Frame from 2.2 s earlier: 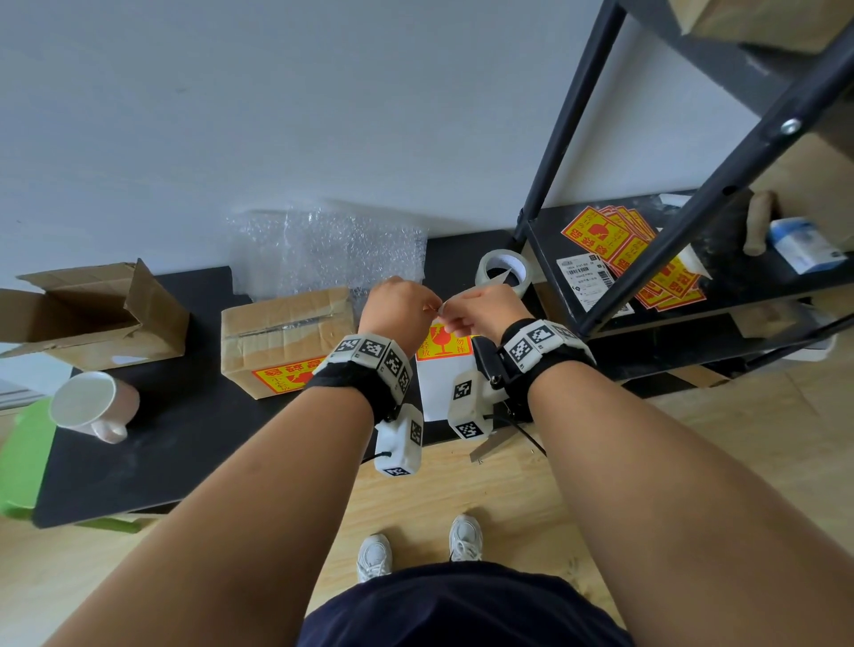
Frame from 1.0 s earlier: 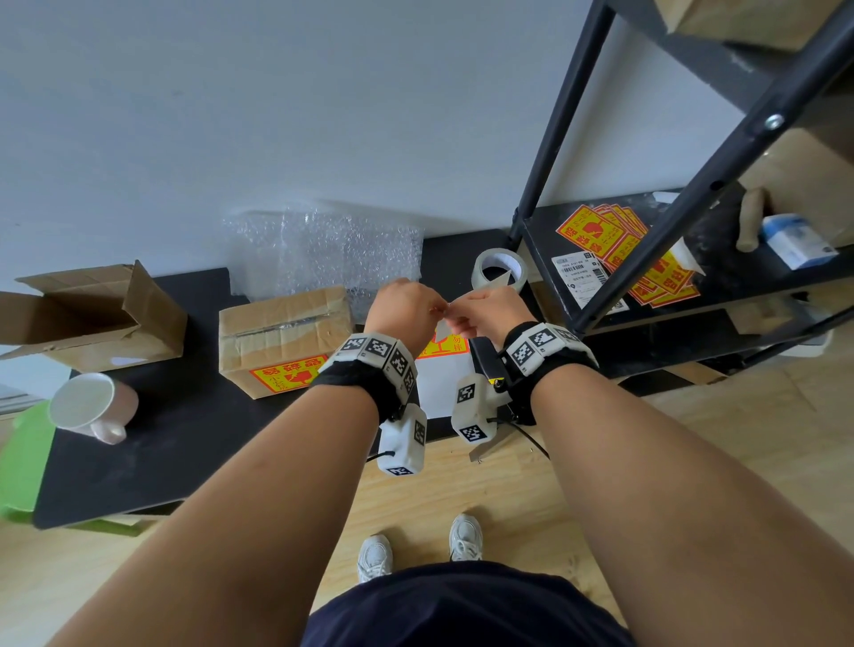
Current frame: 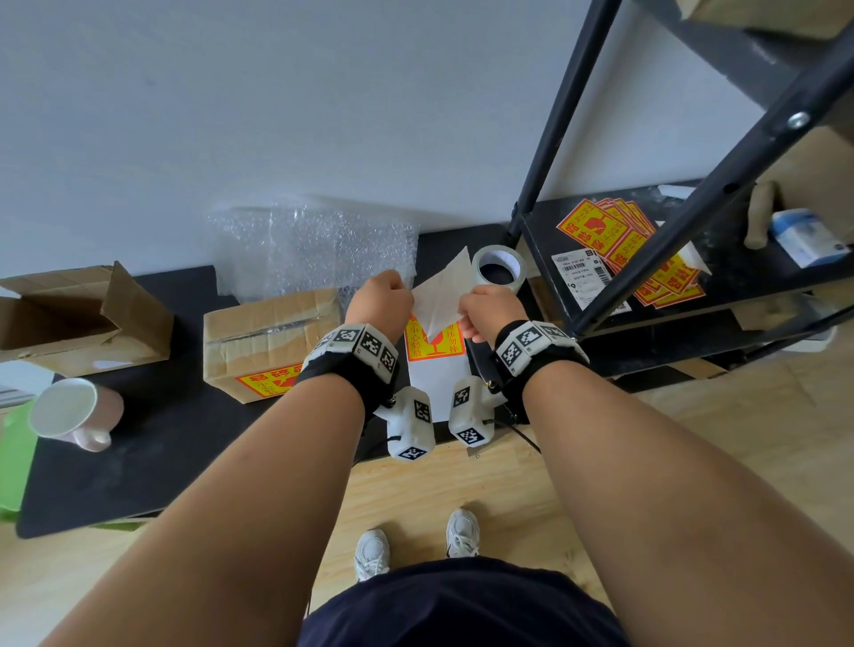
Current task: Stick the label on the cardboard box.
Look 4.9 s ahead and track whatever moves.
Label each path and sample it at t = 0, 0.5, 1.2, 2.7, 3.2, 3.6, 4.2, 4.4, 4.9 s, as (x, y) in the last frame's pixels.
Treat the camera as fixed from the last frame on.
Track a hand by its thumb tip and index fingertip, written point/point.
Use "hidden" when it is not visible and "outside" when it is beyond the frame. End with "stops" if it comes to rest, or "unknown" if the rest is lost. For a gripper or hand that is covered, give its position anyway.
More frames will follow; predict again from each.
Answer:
white shipping label: (435, 299) (399, 273) (352, 211) (438, 253) (397, 284) (370, 294) (256, 312) (246, 325) (270, 330)
white label backing paper: (451, 282) (454, 294) (469, 268) (464, 233) stops
left hand: (400, 303)/(404, 306) (343, 257)/(345, 261) (334, 238)/(338, 241) (392, 293)/(406, 286) (366, 249)/(358, 240) (326, 268)/(326, 273) (194, 304)/(203, 319) (192, 316)/(197, 337) (221, 329)/(222, 346)
right hand: (464, 309)/(459, 316) (485, 283)/(482, 295) (473, 267)/(475, 269) (453, 262)/(453, 275) (434, 279)/(421, 282) (387, 304)/(390, 275) (297, 303)/(302, 314) (292, 309)/(291, 323) (306, 314)/(317, 329)

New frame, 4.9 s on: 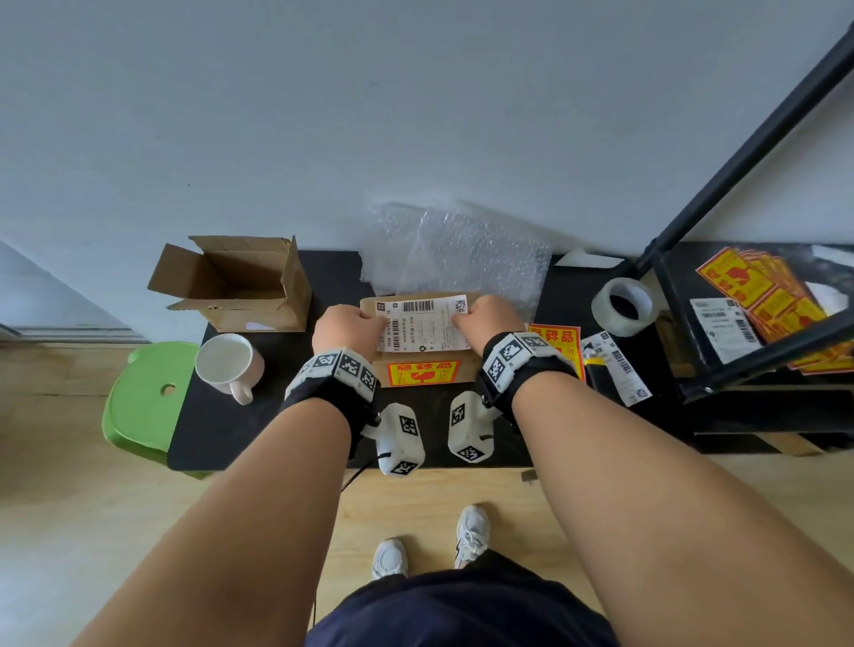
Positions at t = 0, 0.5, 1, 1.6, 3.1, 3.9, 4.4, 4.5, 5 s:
white shipping label: (422, 324) (422, 327) (422, 328) (420, 327) (428, 328) (422, 330) (420, 305) (414, 274) (329, 130)
sealed cardboard box with fragile sticker: (422, 339) (422, 339) (422, 339) (422, 339) (422, 339) (419, 345) (418, 327) (412, 301) (333, 147)
left hand: (382, 315)/(378, 330) (380, 316)/(377, 326) (381, 314)/(370, 333) (396, 339)/(404, 308) (417, 361)/(396, 314) (366, 366)/(372, 313) (366, 330)/(369, 322) (346, 296)/(355, 293) (247, 149)/(267, 163)
right hand: (457, 315)/(462, 331) (453, 313)/(462, 325) (456, 313)/(470, 311) (446, 325)/(434, 302) (470, 338)/(483, 294) (456, 345)/(467, 314) (459, 316)/(480, 315) (456, 283)/(485, 286) (379, 152)/(411, 146)

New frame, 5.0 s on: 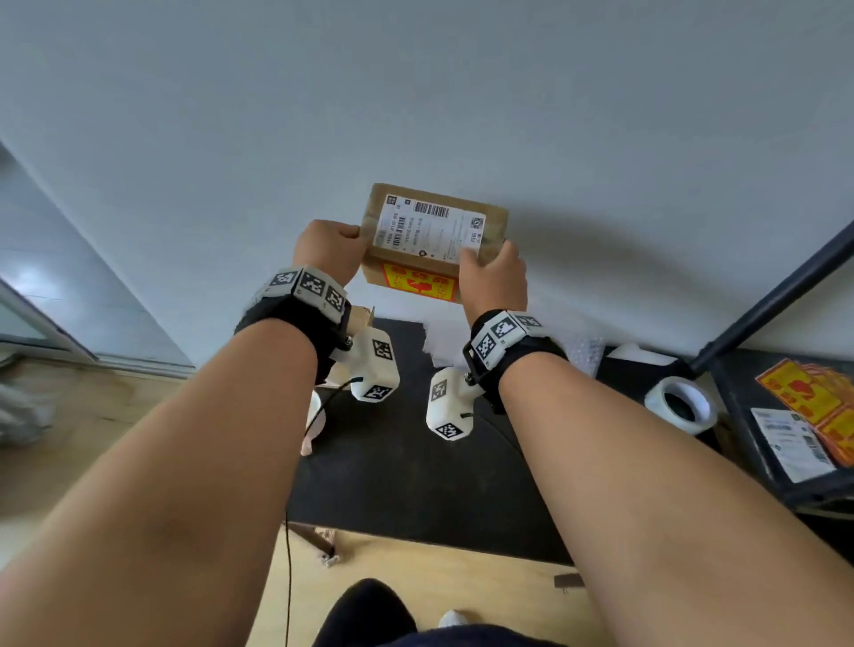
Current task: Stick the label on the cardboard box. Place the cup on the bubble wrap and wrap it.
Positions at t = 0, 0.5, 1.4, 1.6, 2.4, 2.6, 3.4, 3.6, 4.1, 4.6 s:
white shipping label: (428, 229) (358, 244) (354, 299) (348, 297) stops
sealed cardboard box with fragile sticker: (431, 243) (359, 255) (353, 302) stops
bubble wrap sheet: (550, 340) (550, 340) (550, 340) (550, 340) (550, 340) (550, 340) (530, 354) (529, 356) (526, 349) (521, 403)
left hand: (364, 240)/(377, 251) (304, 257)/(298, 254) (301, 311)/(298, 313) (297, 307)/(303, 309) (356, 291)/(361, 274) (415, 318)/(414, 293) (474, 348)/(465, 328) (473, 345)/(469, 339) (465, 345)/(460, 329) (534, 373)/(511, 377)
right hand: (468, 250)/(493, 246) (382, 254)/(396, 257) (386, 317)/(405, 302) (383, 315)/(407, 295) (436, 314)/(449, 298) (499, 341)/(509, 323) (577, 381)/(590, 379) (573, 381)/(591, 378) (580, 364)/(579, 375) (529, 403)/(542, 400)

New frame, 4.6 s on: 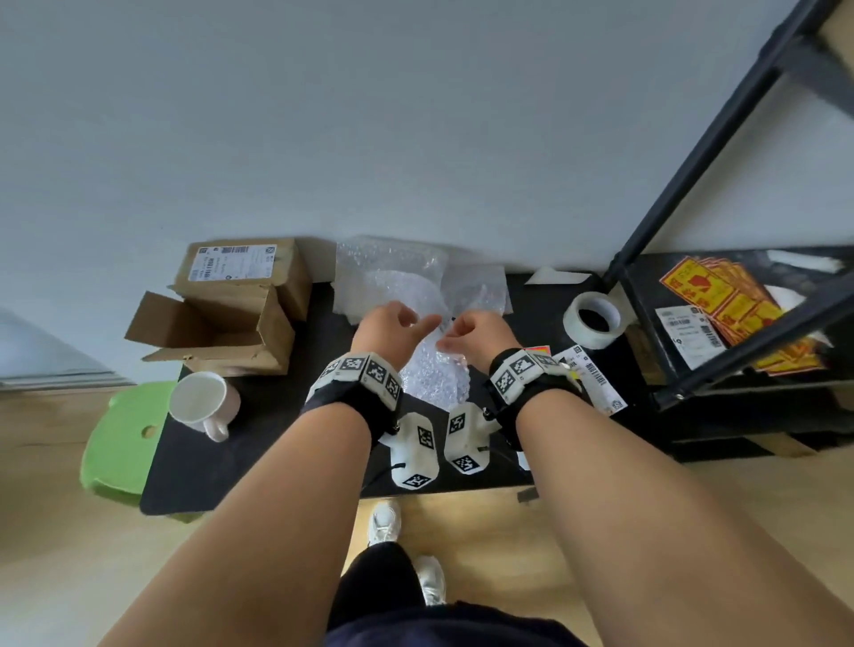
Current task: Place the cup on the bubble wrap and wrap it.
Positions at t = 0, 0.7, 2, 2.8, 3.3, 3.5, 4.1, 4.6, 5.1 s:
bubble wrap sheet: (424, 347) (324, 436) (133, 462) (249, 453) (377, 405) (394, 404) (392, 406) (384, 396) (383, 398)
pale pink mug: (204, 403) (204, 403) (207, 399) (348, 391) (425, 373) (434, 382) (423, 398) (391, 396) (386, 394)
left hand: (434, 314)/(414, 322) (299, 400)/(284, 400) (83, 446)/(103, 451) (253, 417)/(261, 423) (367, 370)/(375, 380) (408, 357)/(414, 366) (366, 393)/(344, 369) (380, 384)/(350, 378) (392, 393)/(360, 361)
right hand: (436, 345)/(448, 340) (374, 398)/(374, 415) (204, 435)/(220, 437) (363, 399)/(360, 421) (452, 381)/(453, 395) (457, 388)/(455, 398) (451, 411)/(453, 414) (430, 410)/(429, 417) (469, 372)/(461, 383)

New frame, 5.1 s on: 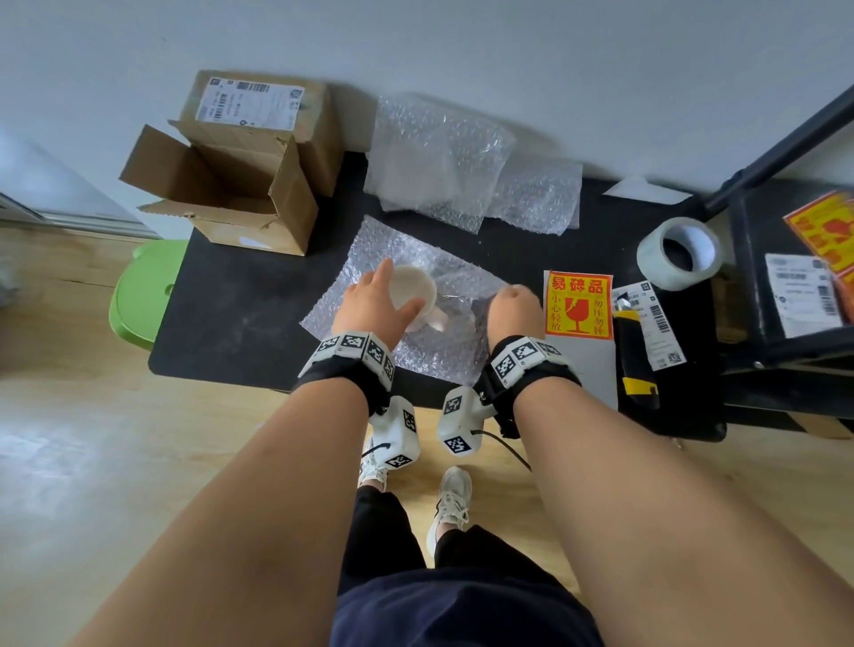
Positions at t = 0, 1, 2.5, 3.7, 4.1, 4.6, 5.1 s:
bubble wrap sheet: (407, 302) (440, 292) (485, 219) (437, 258) (431, 279) (415, 294) (410, 313)
pale pink mug: (411, 297) (435, 316) (506, 293) (445, 296) (441, 300) (439, 304) (436, 306)
left hand: (418, 298)/(387, 254) (440, 263)/(437, 273) (510, 227)/(446, 235) (428, 259)/(402, 271) (411, 268)/(403, 248) (372, 279)/(379, 256) (350, 280)/(359, 270)
right hand: (511, 289)/(499, 301) (469, 233)/(455, 228) (529, 210)/(547, 218) (492, 241)/(464, 284) (471, 317)/(458, 294) (476, 317)/(474, 294) (469, 311)/(477, 296)

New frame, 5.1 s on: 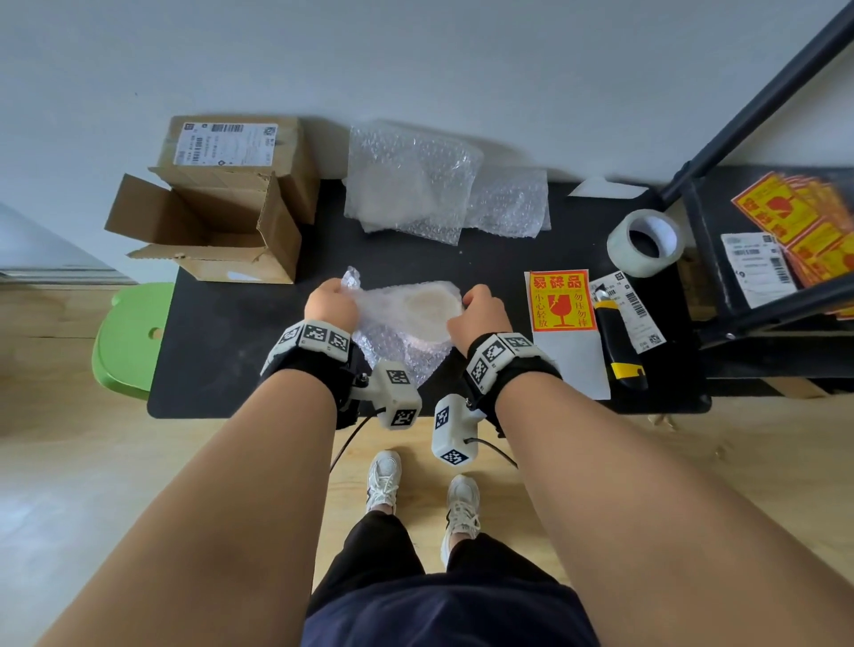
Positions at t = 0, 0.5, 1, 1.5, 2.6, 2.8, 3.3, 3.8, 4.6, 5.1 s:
bubble wrap sheet: (404, 327) (403, 332) (419, 318) (426, 315) (413, 315) (421, 316) (428, 317) stops
left hand: (343, 301)/(350, 291) (361, 324)/(355, 325) (403, 299)/(389, 274) (403, 280)/(415, 277) (388, 283)/(369, 250) (389, 291)/(386, 252) (428, 312)/(443, 304) (421, 329)/(433, 318) (410, 315)/(434, 306) (420, 306)/(427, 309)
right hand: (461, 318)/(466, 303) (462, 321)/(464, 307) (439, 324)/(457, 313) (457, 329)/(444, 324) (445, 326)/(420, 311) (445, 328)/(426, 315) (468, 323)/(461, 313) (444, 287)/(451, 303) (453, 296)/(453, 302) (462, 303)/(456, 309)

